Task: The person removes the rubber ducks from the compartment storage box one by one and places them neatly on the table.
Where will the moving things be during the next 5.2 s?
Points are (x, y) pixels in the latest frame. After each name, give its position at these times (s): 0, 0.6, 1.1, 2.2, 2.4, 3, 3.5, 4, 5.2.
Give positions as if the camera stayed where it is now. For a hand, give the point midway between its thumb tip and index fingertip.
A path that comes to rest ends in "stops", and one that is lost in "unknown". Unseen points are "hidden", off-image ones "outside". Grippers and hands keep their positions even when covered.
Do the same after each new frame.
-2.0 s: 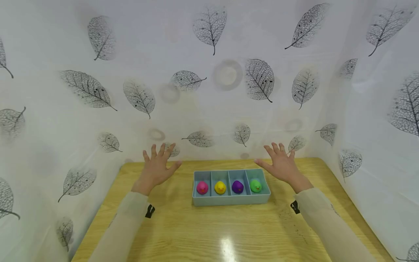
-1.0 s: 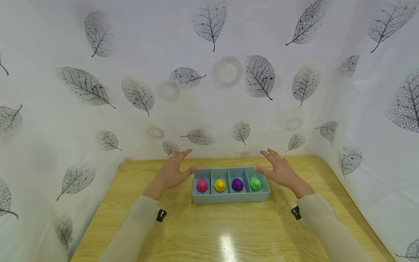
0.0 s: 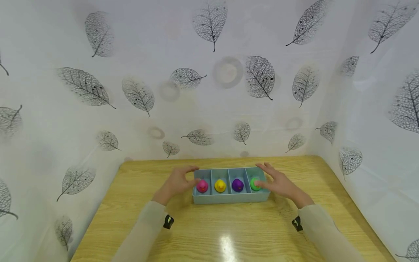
left hand: (199, 175) (202, 180) (203, 182) (204, 185) stops

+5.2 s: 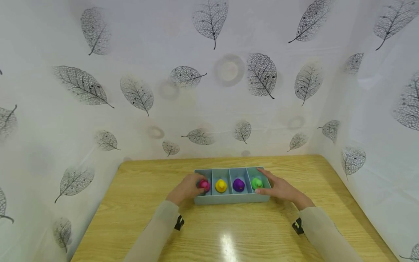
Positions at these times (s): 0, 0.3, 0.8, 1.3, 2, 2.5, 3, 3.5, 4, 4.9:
pink rubber duck: (205, 186) (205, 183) (199, 176) (197, 173) (187, 173) (181, 176) (177, 180) (173, 184) (171, 187) (173, 190)
left hand: (206, 187) (206, 185) (199, 177) (197, 174) (187, 175) (182, 177) (178, 180) (175, 183) (171, 187) (173, 190)

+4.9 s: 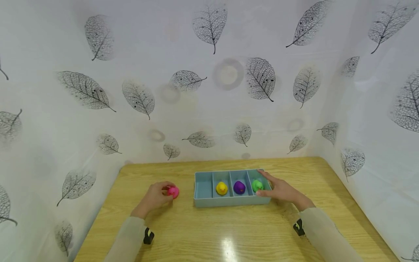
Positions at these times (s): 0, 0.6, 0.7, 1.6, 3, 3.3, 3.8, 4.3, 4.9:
left hand: (174, 193) (174, 194) (174, 194) (185, 179) (211, 180) (214, 182) (218, 184) (221, 185) (222, 186)

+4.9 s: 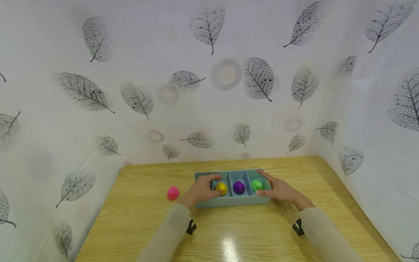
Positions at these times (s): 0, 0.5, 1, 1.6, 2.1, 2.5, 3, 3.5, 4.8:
yellow rubber duck: (222, 188) (222, 188) (222, 188) (222, 188) (222, 189) (222, 189) (223, 188) (223, 188) (211, 177)
left hand: (222, 186) (223, 187) (223, 188) (223, 188) (224, 188) (224, 188) (224, 190) (225, 189) (213, 180)

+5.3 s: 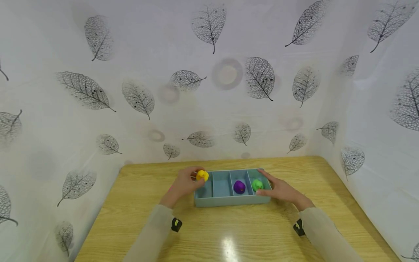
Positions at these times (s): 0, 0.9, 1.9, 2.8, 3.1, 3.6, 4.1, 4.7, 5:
yellow rubber duck: (202, 175) (184, 176) (164, 180) (156, 187) (155, 190) (155, 193) stops
left hand: (204, 177) (186, 176) (165, 179) (155, 187) (154, 190) (154, 193) stops

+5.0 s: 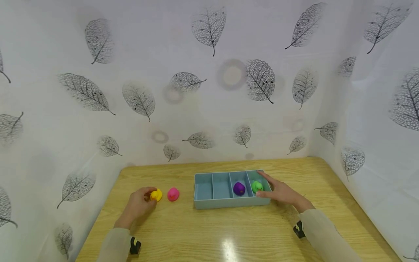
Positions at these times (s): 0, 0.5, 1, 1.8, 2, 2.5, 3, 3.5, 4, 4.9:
left hand: (155, 197) (155, 197) (157, 191) (169, 182) (173, 181) (185, 180) (197, 181) (205, 181) (213, 182) (224, 181)

